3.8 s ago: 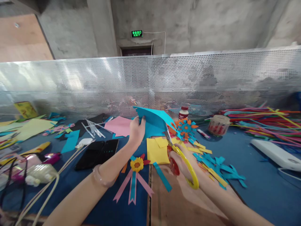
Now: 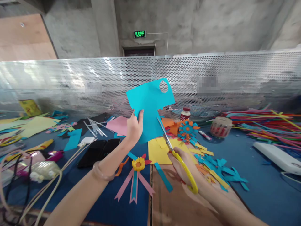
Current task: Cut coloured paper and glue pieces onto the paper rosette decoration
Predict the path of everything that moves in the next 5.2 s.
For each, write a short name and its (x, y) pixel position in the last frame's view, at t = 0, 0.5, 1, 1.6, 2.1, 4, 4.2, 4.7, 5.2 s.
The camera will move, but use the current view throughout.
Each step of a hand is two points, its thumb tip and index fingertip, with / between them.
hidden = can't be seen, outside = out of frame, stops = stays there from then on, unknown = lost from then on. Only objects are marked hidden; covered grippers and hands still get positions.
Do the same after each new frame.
blue paper sheet with round hole: (150, 105) (150, 105) (142, 104) (148, 101) (138, 99) (154, 103) (157, 105) (160, 108) (162, 111)
left hand: (144, 111)/(143, 115) (143, 111)/(143, 115) (136, 107)/(136, 115) (141, 106)/(136, 120) (132, 103)/(134, 112) (146, 110)/(140, 122) (149, 112)/(145, 122) (151, 115)/(147, 126) (153, 116)/(148, 127)
right hand: (170, 155)/(174, 159) (168, 153)/(174, 161) (162, 154)/(168, 161) (167, 149)/(169, 154) (162, 159)/(164, 155) (166, 151)/(171, 160) (167, 150)/(171, 161) (167, 149)/(173, 162) (168, 150)/(173, 158)

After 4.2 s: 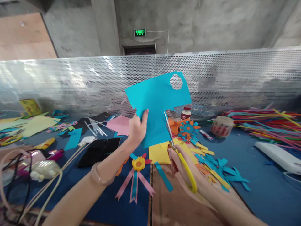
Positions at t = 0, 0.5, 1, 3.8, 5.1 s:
blue paper sheet with round hole: (157, 104) (161, 107) (163, 110) (148, 109) (154, 122)
yellow and red handled scissors: (177, 154) (178, 154) (179, 153) (172, 158) (180, 156)
left hand: (149, 111)/(145, 121) (151, 114)/(147, 125) (153, 115)/(148, 126) (140, 111)/(136, 119) (144, 122)/(142, 126)
right hand: (167, 150)/(172, 161) (168, 149)/(173, 162) (168, 150)/(173, 158) (165, 157)/(172, 167) (169, 155)/(177, 163)

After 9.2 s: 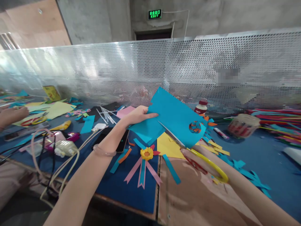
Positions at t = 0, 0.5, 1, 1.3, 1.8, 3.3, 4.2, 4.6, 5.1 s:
blue paper sheet with round hole: (170, 116) (170, 116) (168, 116) (148, 105) (141, 121) (143, 123) stops
yellow and red handled scissors: (192, 153) (192, 153) (190, 151) (191, 147) (186, 139) (183, 146) stops
short blue paper strip: hidden hidden (162, 149) (162, 149) (162, 149) (162, 149) (162, 153) (167, 157) (170, 175)
left hand: (158, 116)/(151, 121) (158, 116)/(152, 121) (155, 114)/(153, 117) (141, 108)/(141, 113) (136, 120)/(133, 116) (135, 124)/(134, 122) (136, 124)/(135, 124) stops
right hand: (180, 152)/(196, 165) (181, 151)/(198, 167) (180, 151)/(188, 157) (183, 149)/(187, 149) (186, 145)/(190, 137) (172, 186)/(162, 158) (165, 157)/(160, 156) (173, 163)/(172, 171) (173, 166)/(178, 175)

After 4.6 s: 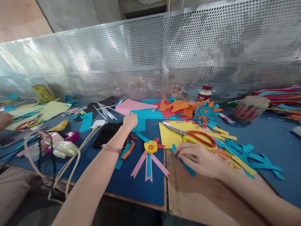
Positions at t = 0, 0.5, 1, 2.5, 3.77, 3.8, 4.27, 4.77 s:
blue paper sheet with round hole: (145, 116) (145, 117) (140, 112) stops
short blue paper strip: (174, 149) (179, 167) (182, 166) (181, 170) hidden hidden (174, 170) (174, 170)
right hand: (180, 154)/(179, 162) (180, 157)/(187, 166) (180, 145)/(184, 155) (177, 155)/(178, 161) (168, 170)/(158, 165) (168, 170)/(158, 166) (184, 111)/(181, 110) unknown

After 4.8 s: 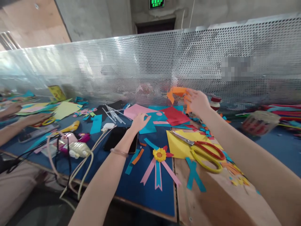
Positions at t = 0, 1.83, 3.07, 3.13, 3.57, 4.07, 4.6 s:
orange paper sheet with cutouts: hidden (159, 122) (159, 122) (160, 122) (162, 124) (162, 121) (167, 118)
left hand: (152, 118)/(151, 117) (148, 121)/(151, 120) (150, 122)/(151, 121) (150, 122)/(152, 121) (151, 119)/(155, 122) (151, 119)/(153, 125) (145, 117)/(145, 115)

